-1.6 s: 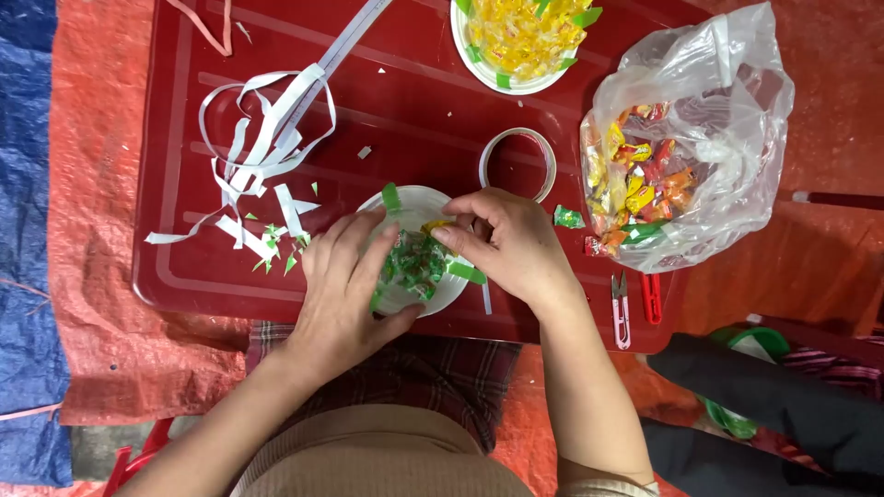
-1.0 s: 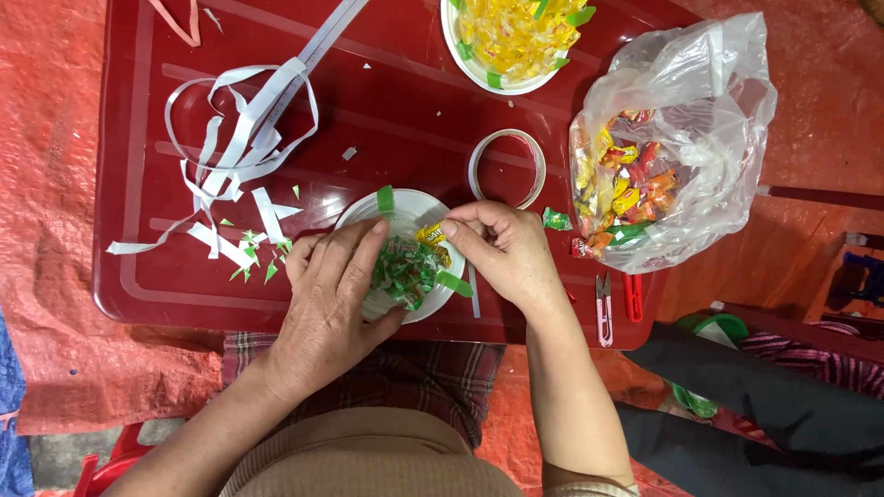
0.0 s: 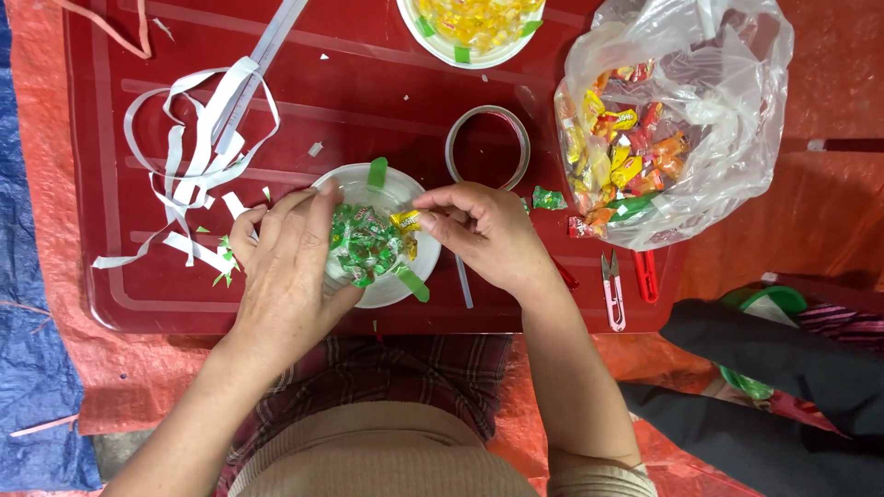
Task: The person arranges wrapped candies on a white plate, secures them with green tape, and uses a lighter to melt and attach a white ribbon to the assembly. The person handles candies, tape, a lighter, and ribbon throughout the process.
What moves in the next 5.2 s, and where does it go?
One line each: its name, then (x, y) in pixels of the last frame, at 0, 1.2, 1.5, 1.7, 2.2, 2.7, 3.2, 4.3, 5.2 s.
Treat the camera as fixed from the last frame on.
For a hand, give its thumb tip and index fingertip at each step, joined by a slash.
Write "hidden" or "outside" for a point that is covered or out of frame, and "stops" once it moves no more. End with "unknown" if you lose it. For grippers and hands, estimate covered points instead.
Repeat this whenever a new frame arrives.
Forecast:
yellow wrapped candy: (406, 218) (404, 224) (406, 228) (404, 230) (407, 232) (406, 226) (401, 224) (405, 222) (410, 243)
left hand: (353, 271)/(327, 181) (355, 268)/(325, 181) (354, 269)/(325, 182) (354, 268)/(324, 181) (354, 267)/(325, 182) (355, 269)/(324, 181) (356, 272)/(325, 183) (384, 297)/(309, 184) (355, 290)/(273, 168)
right hand: (423, 216)/(414, 201) (415, 222)/(399, 212) (419, 226)/(399, 216) (415, 228)/(396, 217) (405, 225)/(395, 219) (413, 216)/(403, 219) (412, 210)/(387, 203) (416, 208)/(399, 202) (442, 221)/(426, 208)

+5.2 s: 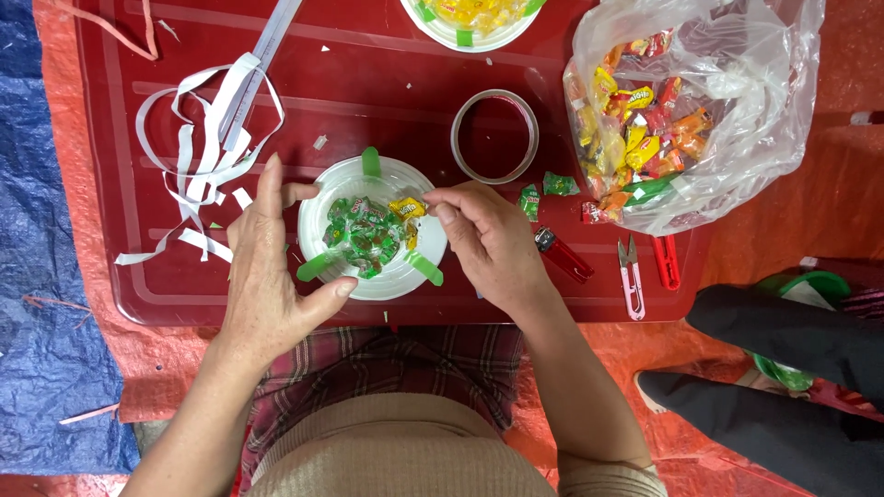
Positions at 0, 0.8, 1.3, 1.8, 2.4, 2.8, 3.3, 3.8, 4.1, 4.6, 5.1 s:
yellow wrapped candy: (412, 232) (414, 238) (419, 232) (415, 236) (413, 233) (419, 232) (419, 235) (413, 235) (417, 231) (424, 234) (435, 234)
white plate with cup of green candies: (373, 228) (377, 230) (386, 231) (380, 231) (370, 231) (372, 232) (375, 231) (375, 230) (372, 230) (376, 239) (368, 247)
left hand: (355, 280)/(270, 160) (372, 294)/(310, 189) (413, 296)/(409, 180) (402, 273)/(434, 192) (342, 305)/(293, 183) (362, 279)/(304, 183) (356, 274)/(312, 176) (355, 275)/(313, 177) (355, 274)/(320, 184) (377, 282)/(321, 230) (366, 286)/(332, 291)
right hand: (443, 209)/(428, 196) (421, 260)/(435, 237) (421, 249)/(431, 237) (411, 252)/(431, 239) (414, 246)/(421, 225) (417, 247)/(425, 219) (418, 246)/(425, 223) (408, 248)/(418, 228) (411, 249)/(428, 217) (420, 243)/(424, 222) (437, 246)/(444, 219)

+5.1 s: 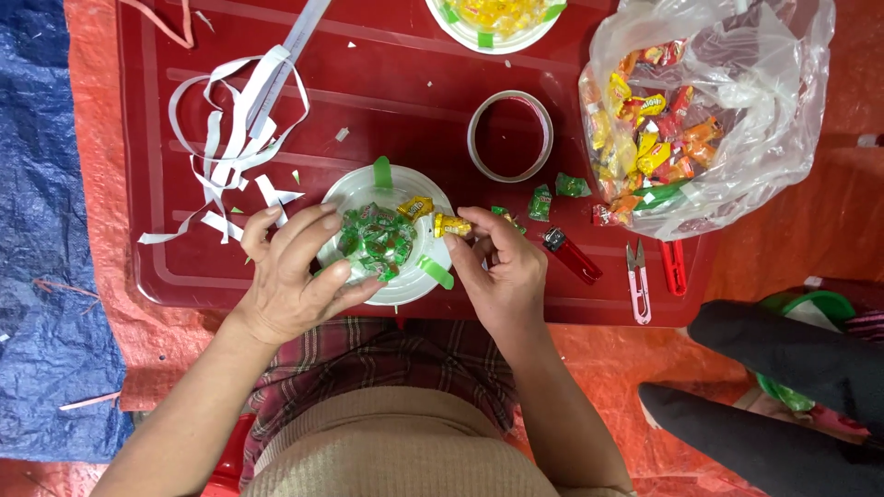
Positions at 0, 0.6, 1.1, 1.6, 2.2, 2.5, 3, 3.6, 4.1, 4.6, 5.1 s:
yellow wrapped candy: (452, 225) (459, 239) (435, 262) (402, 258) (473, 256) (536, 263) (484, 259) (477, 256) (490, 268) (465, 292) (407, 260)
left hand: (381, 274)/(353, 271) (388, 286)/(376, 286) (389, 289)/(369, 275) (395, 312)/(357, 273) (375, 316)/(301, 256) (375, 301)/(326, 248) (372, 299)/(340, 275) (384, 300)/(353, 264) (391, 318)/(345, 278) (441, 315)/(460, 274) (399, 269)/(417, 241)
right hand: (453, 237)/(461, 211) (455, 251)/(466, 228) (404, 295)/(433, 295) (367, 287)/(397, 291) (433, 286)/(464, 288) (533, 282)/(550, 287) (475, 257)/(475, 233) (464, 254)/(466, 234) (491, 280)/(479, 254) (471, 292)/(468, 276) (532, 279)/(543, 258)

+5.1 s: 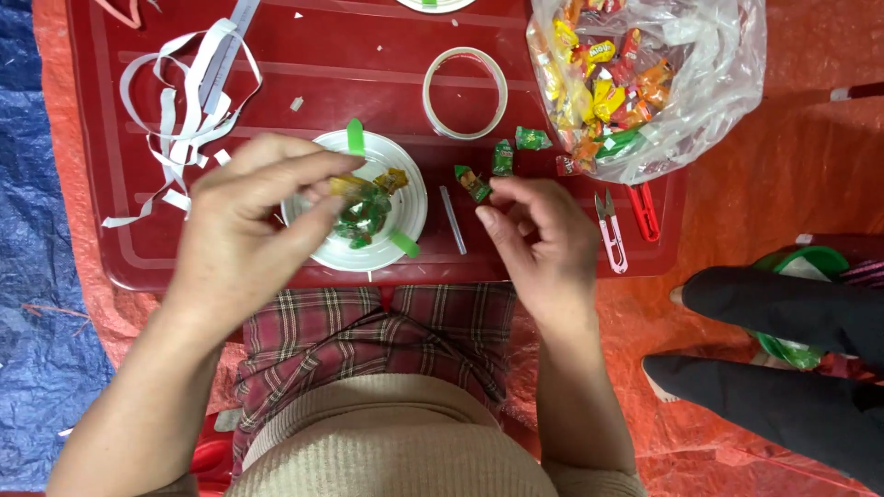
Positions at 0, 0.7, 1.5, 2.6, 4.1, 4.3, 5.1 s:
yellow wrapped candy: (348, 188) (342, 243) (426, 268) (415, 290) (457, 268) (445, 273) (447, 278)
translucent glue stick: (453, 220) (459, 209) (462, 214) (462, 221) (490, 265) (477, 270) (480, 278)
red lighter: (539, 208) (539, 208) (539, 208) (539, 208) (539, 208) (539, 208) (558, 231)
left hand: (343, 201)/(354, 166) (338, 249)/(340, 219) (423, 279)/(437, 255) (411, 295)/(417, 273) (485, 274)/(489, 264) (477, 275)/(478, 263) (473, 281)/(488, 275)
right hand: (485, 210)/(494, 188) (464, 228)/(470, 221) (465, 234)/(469, 230) (449, 235)/(467, 220) (489, 298)/(503, 283) (529, 241)/(544, 226) (572, 242)/(566, 212)

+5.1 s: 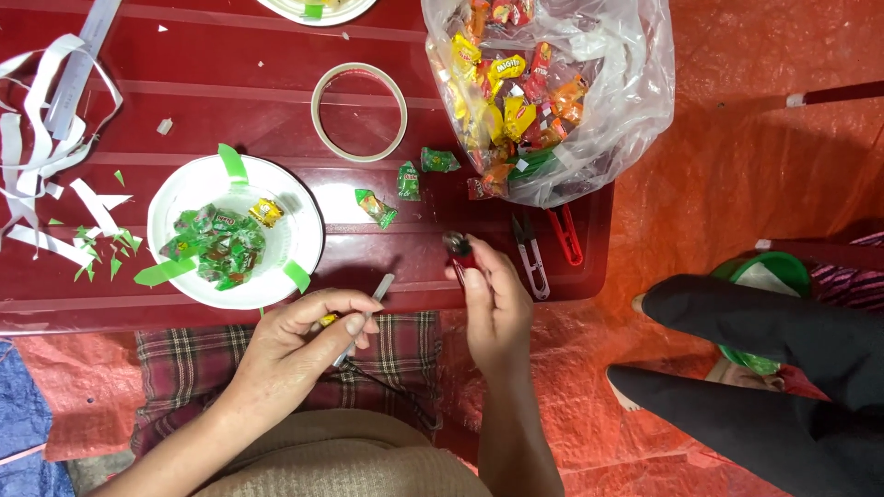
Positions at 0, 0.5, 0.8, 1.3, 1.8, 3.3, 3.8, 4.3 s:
yellow wrapped candy: (329, 319) (285, 369) (211, 382) hidden hidden hidden hidden hidden
translucent glue stick: (365, 318) (317, 357) (243, 378) (72, 380) (25, 346) (216, 310) (250, 286) (257, 285)
red lighter: (464, 260) (452, 289) (357, 313) (338, 322) (339, 327) (243, 339) (279, 306) (286, 304)
left hand: (359, 321)/(379, 313) (314, 413)/(336, 348) (248, 406)/(273, 365) (69, 384)/(81, 378) (26, 348)/(53, 335) (101, 301)/(83, 270) (131, 272)/(136, 253) (120, 274)/(143, 250)
right hand: (474, 273)/(469, 240) (437, 307)/(448, 263) (344, 333)/(348, 304) (331, 334)/(320, 317) (308, 337)/(315, 331) (198, 319)/(197, 318) (231, 297)/(240, 296) (238, 298)/(245, 298)

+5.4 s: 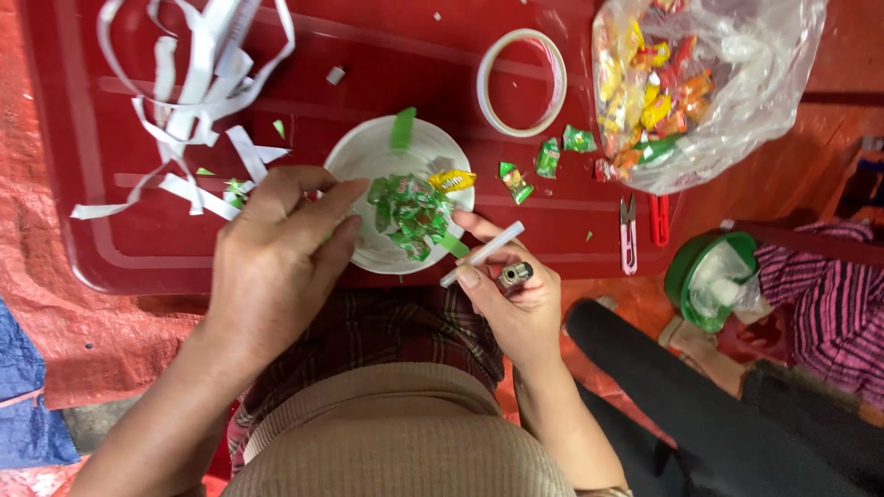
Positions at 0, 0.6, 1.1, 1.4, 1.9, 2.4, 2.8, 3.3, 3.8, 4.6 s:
yellow wrapped candy: hidden (320, 227) (325, 225) (333, 228) (322, 222) (364, 268) (396, 303) (399, 315) (379, 336) (379, 356)
translucent glue stick: (482, 254) (486, 253) (477, 256) (478, 254) (497, 253) (497, 263) (464, 292) (454, 312) (421, 330) (425, 347)
red lighter: (514, 276) (517, 274) (510, 274) (511, 273) (529, 271) (545, 291) (525, 311) (524, 326) (516, 311) (468, 337)
left hand: (349, 220)/(358, 183) (345, 210)/(369, 174) (365, 219)/(385, 175) (370, 218)/(385, 179) (357, 221)/(373, 169) (372, 290)/(380, 193) (418, 320)/(435, 265) (428, 331)/(445, 298) (426, 338)/(426, 332) (434, 357)/(431, 345)
right hand: (461, 270)/(461, 271) (464, 269)/(466, 271) (459, 273)/(459, 275) (460, 272)/(460, 273) (478, 267)/(480, 272) (477, 289)/(488, 265) (462, 318)/(473, 311) (461, 335)/(465, 321) (492, 319)/(489, 306) (479, 318)/(456, 348)

